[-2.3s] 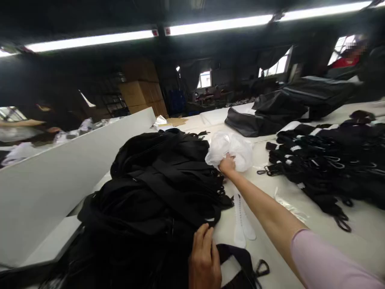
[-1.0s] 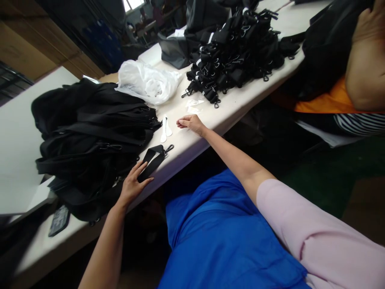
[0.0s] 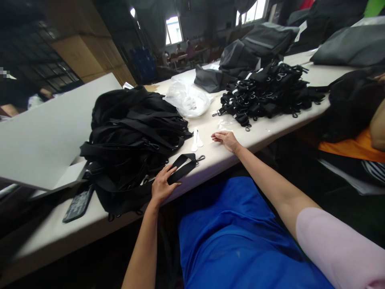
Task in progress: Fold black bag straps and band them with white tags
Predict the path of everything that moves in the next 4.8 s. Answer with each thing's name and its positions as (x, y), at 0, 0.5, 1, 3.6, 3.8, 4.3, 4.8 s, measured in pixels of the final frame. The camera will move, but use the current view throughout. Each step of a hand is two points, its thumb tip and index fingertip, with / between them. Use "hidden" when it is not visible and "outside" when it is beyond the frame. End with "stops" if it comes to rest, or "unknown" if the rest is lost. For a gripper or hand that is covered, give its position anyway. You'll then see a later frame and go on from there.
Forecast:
black bag strap with clips: hidden hidden hidden (196, 136) (211, 127) (223, 129) (217, 121)
left hand: (178, 182)/(176, 168) (179, 182)/(177, 168) (178, 183)/(176, 169) (189, 132)/(188, 122) (201, 121)/(200, 114) (226, 108)/(226, 104) (222, 100)/(219, 92)
right hand: (214, 135)/(214, 136) (212, 137)/(213, 138) (211, 136)/(211, 137) (226, 154)/(222, 150) (237, 144)/(231, 143) (241, 159)/(238, 165) (244, 164)/(233, 171)

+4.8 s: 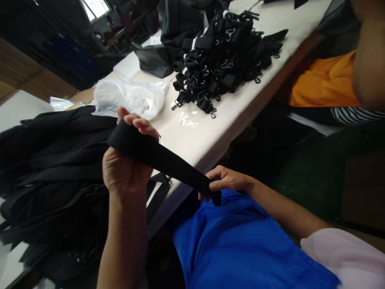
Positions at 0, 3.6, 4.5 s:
black bag strap with clips: (150, 153) (243, 143) (227, 128)
left hand: (136, 124)/(124, 113) (252, 155)/(247, 129) (219, 138)/(228, 139)
right hand: (211, 187)/(205, 194) (248, 125)/(237, 122) (229, 116)/(225, 99)

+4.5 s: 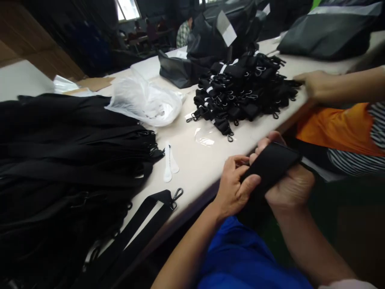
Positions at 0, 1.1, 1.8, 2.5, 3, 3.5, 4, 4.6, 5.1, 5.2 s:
black bag strap with clips: (269, 167) (130, 132) (175, 144) (156, 142) (168, 140) (161, 150) (162, 152) (159, 149) (177, 156) (178, 158)
white band tag: (167, 165) (164, 168) (167, 136) (147, 142) (157, 145) (157, 143) (156, 147) (169, 149) (179, 156) (180, 157)
left hand: (258, 177)/(260, 175) (136, 139)/(139, 136) (173, 150)/(177, 149) (157, 145)/(162, 146) (165, 151)/(170, 150) (165, 156)/(170, 150) (167, 157)/(172, 156) (158, 149)/(166, 148) (180, 165)/(180, 161) (181, 166)/(181, 161)
right hand: (278, 157)/(274, 137) (160, 162)/(167, 157) (179, 133)/(183, 137) (182, 180)/(175, 174) (160, 148)/(158, 143) (152, 142)/(158, 145) (152, 142)/(159, 147) (175, 150)/(169, 143) (181, 156)/(179, 158) (181, 157)/(179, 158)

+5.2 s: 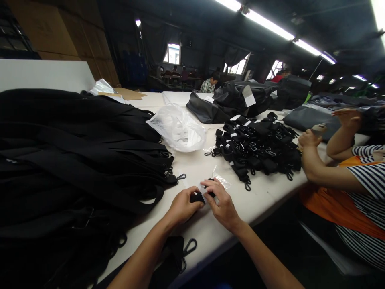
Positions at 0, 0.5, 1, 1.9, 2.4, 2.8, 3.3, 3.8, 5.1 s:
black bag strap with clips: (201, 194) (200, 202) (199, 202) (198, 204) (197, 203) (198, 201) (199, 198) (197, 197) (232, 143)
white band tag: (203, 193) (203, 190) (198, 188) (197, 191) (197, 188) (198, 187) (197, 190) (197, 190) (231, 138)
left hand: (201, 204)/(201, 198) (206, 193)/(208, 195) (198, 187)/(199, 191) (194, 189)/(194, 195) (194, 190)/(195, 196) (194, 188)/(196, 188) (196, 190)/(197, 189) (199, 189)/(197, 190) (189, 178)/(187, 177)
right hand: (207, 194)/(205, 195) (209, 193)/(209, 193) (200, 189)/(201, 192) (195, 187)/(196, 188) (198, 188)/(196, 189) (199, 188)/(197, 189) (201, 188)/(201, 186) (201, 184)/(203, 199) (237, 139)/(239, 135)

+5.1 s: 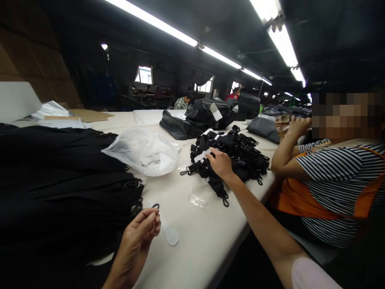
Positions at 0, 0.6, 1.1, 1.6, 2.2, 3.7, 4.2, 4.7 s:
black bag strap with clips: (203, 161) (197, 168) stops
white band tag: (202, 156) (197, 166) stops
white band tag: (170, 231) (170, 231) (174, 233) hidden hidden (167, 212) stops
left hand: (155, 215)/(155, 212) (117, 209)/(118, 206) (110, 211)/(115, 207) (96, 256)/(112, 245) (106, 278)/(129, 247) unknown
right hand: (207, 156)/(208, 151) (175, 183)/(176, 178) (169, 223)/(172, 226) (113, 224)/(106, 223) (125, 236)/(119, 210) unknown

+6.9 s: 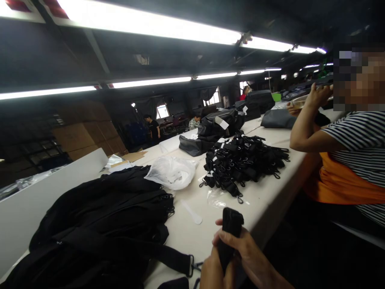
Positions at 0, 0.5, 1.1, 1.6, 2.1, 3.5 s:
black bag strap with clips: (229, 237) (244, 240) (211, 207) (201, 217) (151, 210) hidden
white band tag: (192, 214) (192, 214) (192, 214) (192, 214) (179, 213) (177, 206)
left hand: (234, 257)/(228, 244) (248, 277)/(246, 259) (211, 210)/(216, 218) (202, 222)/(205, 220) (152, 211)/(156, 209) unknown
right hand: (224, 232)/(218, 223) (235, 218)/(238, 235) (208, 187)/(210, 195) (199, 198)/(202, 203) (183, 220)/(186, 214) (182, 212)/(184, 221)

